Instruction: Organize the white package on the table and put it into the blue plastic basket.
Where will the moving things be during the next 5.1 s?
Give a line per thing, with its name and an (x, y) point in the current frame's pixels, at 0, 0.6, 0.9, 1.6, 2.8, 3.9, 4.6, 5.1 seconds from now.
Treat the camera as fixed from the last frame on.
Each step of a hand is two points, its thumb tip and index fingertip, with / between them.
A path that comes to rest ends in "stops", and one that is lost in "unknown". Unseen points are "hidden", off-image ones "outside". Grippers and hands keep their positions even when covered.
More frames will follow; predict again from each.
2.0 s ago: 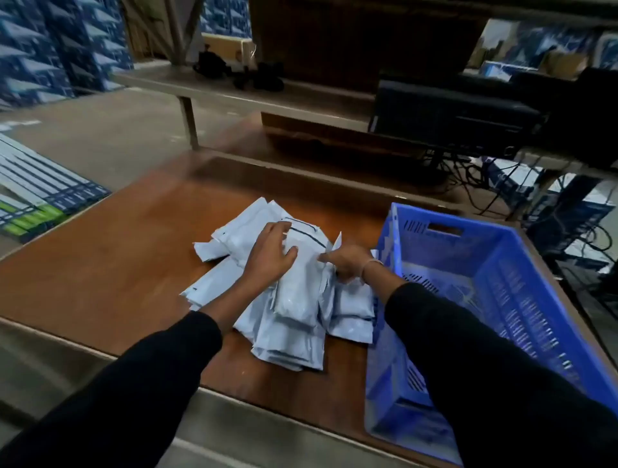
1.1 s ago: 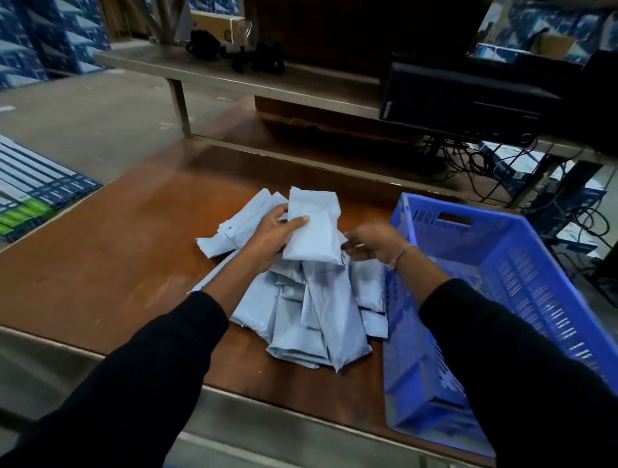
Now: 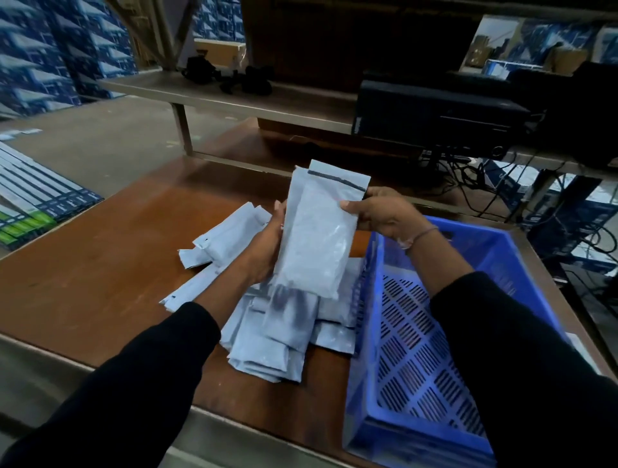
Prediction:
white package bundle: (319, 230) (397, 217) (456, 226) (434, 274) (421, 280) stops
white package bundle: (342, 292) (342, 292) (342, 292) (342, 292) (342, 292) (338, 280) (291, 213) (279, 213)
left hand: (285, 204)/(310, 209) (381, 239)/(407, 182) (436, 238)/(448, 202) (403, 277)/(420, 251) (412, 240)/(406, 229) (307, 250)/(303, 241) (296, 214)/(287, 210) (282, 215)/(271, 206)
right hand: (341, 207)/(340, 197) (430, 208)/(457, 139) (503, 221)/(506, 210) (465, 272)/(459, 269) (445, 264)/(437, 253) (337, 267)/(348, 256) (340, 241)/(349, 237) (308, 289)/(314, 278)

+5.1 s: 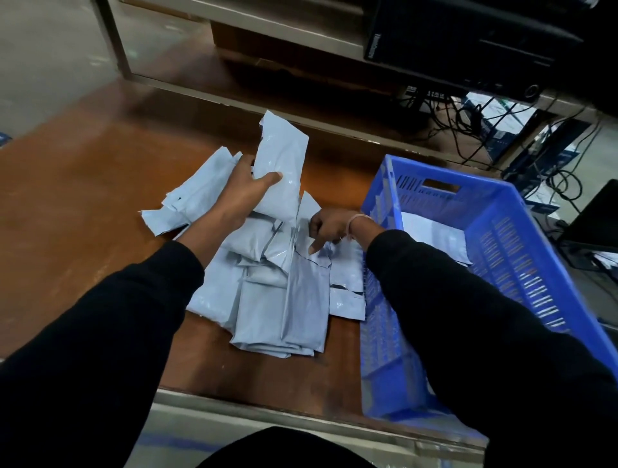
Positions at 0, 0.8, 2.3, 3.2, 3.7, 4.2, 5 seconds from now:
white package bundle: (279, 166) (333, 190) (418, 231) (419, 229) (414, 220) stops
white package bundle: hidden hidden hidden hidden (315, 245) (299, 240) (313, 189)
left hand: (281, 168)/(262, 155) (315, 144)/(337, 161) (414, 206)/(407, 192) (428, 227)/(426, 216) (377, 165)/(378, 163) (285, 199)/(288, 196) (320, 192)/(308, 182)
right hand: (311, 253)/(315, 241) (374, 152)/(373, 144) (456, 229)/(483, 210) (455, 234)/(447, 225) (425, 167)/(418, 168) (323, 228)/(324, 220) (333, 173)/(329, 163)

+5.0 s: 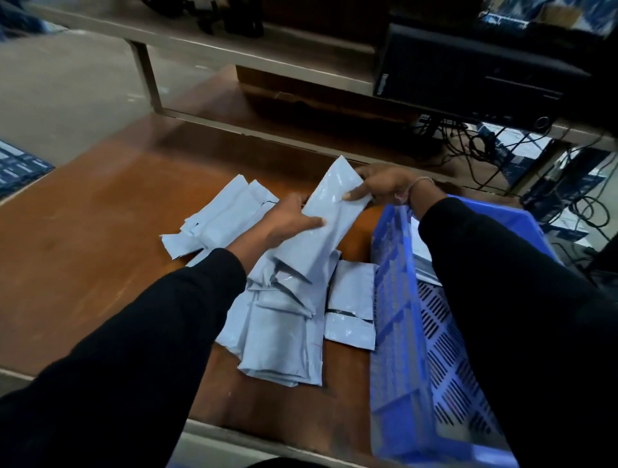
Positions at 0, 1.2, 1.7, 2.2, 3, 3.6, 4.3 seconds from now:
white package bundle: (323, 217) (321, 212) (350, 197) (437, 193) (438, 250) (444, 252) (454, 248)
left hand: (330, 220)/(319, 210) (305, 205)/(315, 191) (351, 214)/(360, 179) (434, 182)/(416, 167) (427, 256)/(440, 243) (441, 258)/(455, 238) (330, 203)/(329, 194)
right hand: (343, 201)/(340, 191) (359, 195)/(352, 181) (388, 187)/(401, 160) (485, 188)/(497, 184) (488, 254)/(491, 243) (482, 252)/(481, 241) (362, 212)/(361, 214)

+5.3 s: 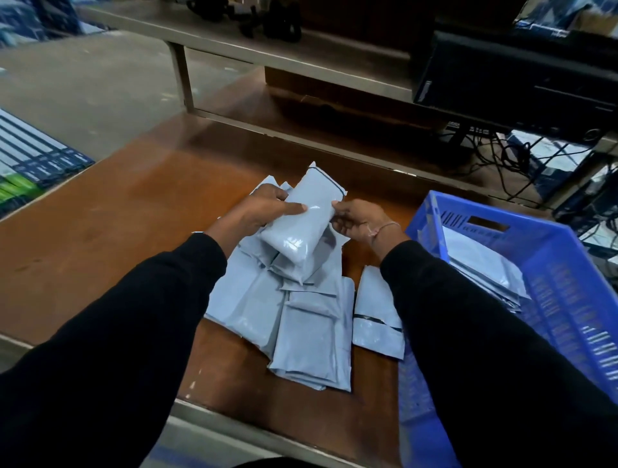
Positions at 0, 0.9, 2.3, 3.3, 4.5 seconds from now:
white package bundle: (303, 214) (338, 208) (539, 300) (505, 346) (512, 331)
left hand: (307, 207)/(296, 207) (310, 191)/(299, 190) (515, 291)/(523, 263) (477, 363)/(478, 299) (475, 349)/(462, 300)
right hand: (332, 208)/(332, 209) (381, 198)/(381, 193) (561, 320)/(571, 290) (521, 384)/(514, 323) (521, 349)/(525, 309)

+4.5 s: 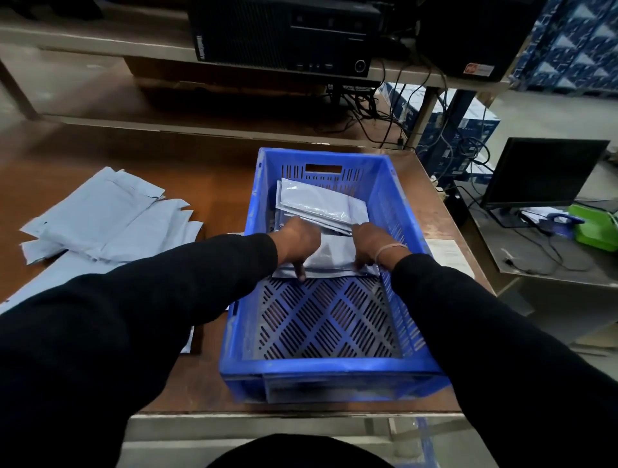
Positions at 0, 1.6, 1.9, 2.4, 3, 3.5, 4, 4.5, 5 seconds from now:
white package bundle: (328, 256) (310, 250) stops
white package bundle: hidden (180, 227) (215, 212) (174, 198) (132, 202) (140, 216) (166, 206) (222, 188) (261, 159)
left hand: (311, 281)/(302, 242) (98, 215)/(96, 213) (132, 195)/(138, 222) (122, 178)/(122, 184) (74, 181)/(75, 190) (77, 192)/(91, 199) (115, 186)/(126, 192) (165, 154)/(186, 166) (245, 169)/(248, 125)
right hand: (353, 271)/(358, 236) (159, 226)/(157, 217) (195, 211)/(191, 204) (189, 220)/(180, 221) (167, 239)/(158, 240) (172, 226)/(171, 221) (209, 161)/(201, 161) (222, 186)/(225, 176) (269, 156)/(304, 93)

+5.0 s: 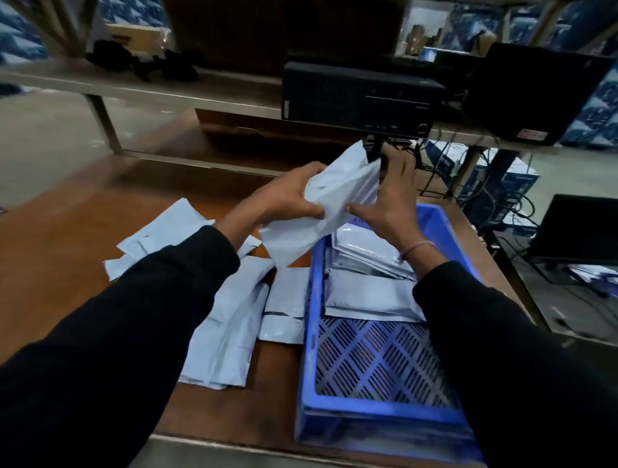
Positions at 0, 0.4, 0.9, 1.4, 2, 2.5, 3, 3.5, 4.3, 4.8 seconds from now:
white package bundle: (323, 203) (398, 210) (378, 230) (370, 240) (372, 237) (387, 236) stops
white package: hidden hidden hidden hidden hidden (232, 285) (223, 289) (235, 244) (171, 243) (189, 234)
white package: hidden hidden hidden hidden hidden hidden (185, 234) (185, 234) (203, 246) (206, 203)
left hand: (327, 214)/(330, 176) (376, 219)/(397, 195) (357, 236)/(382, 220) (354, 253)/(373, 215) (361, 244)/(362, 212) (267, 231)/(257, 220) (214, 249)/(210, 242) (228, 229)/(229, 242) (166, 229)/(158, 226) (178, 223)/(176, 221)
right hand: (346, 204)/(382, 153) (417, 232)/(428, 197) (415, 251)/(413, 225) (392, 262)/(401, 230) (403, 246)/(399, 234) (296, 222)/(299, 213) (244, 258)/(247, 263) (261, 227)/(260, 222) (223, 258)/(226, 259) (264, 206)/(276, 192)

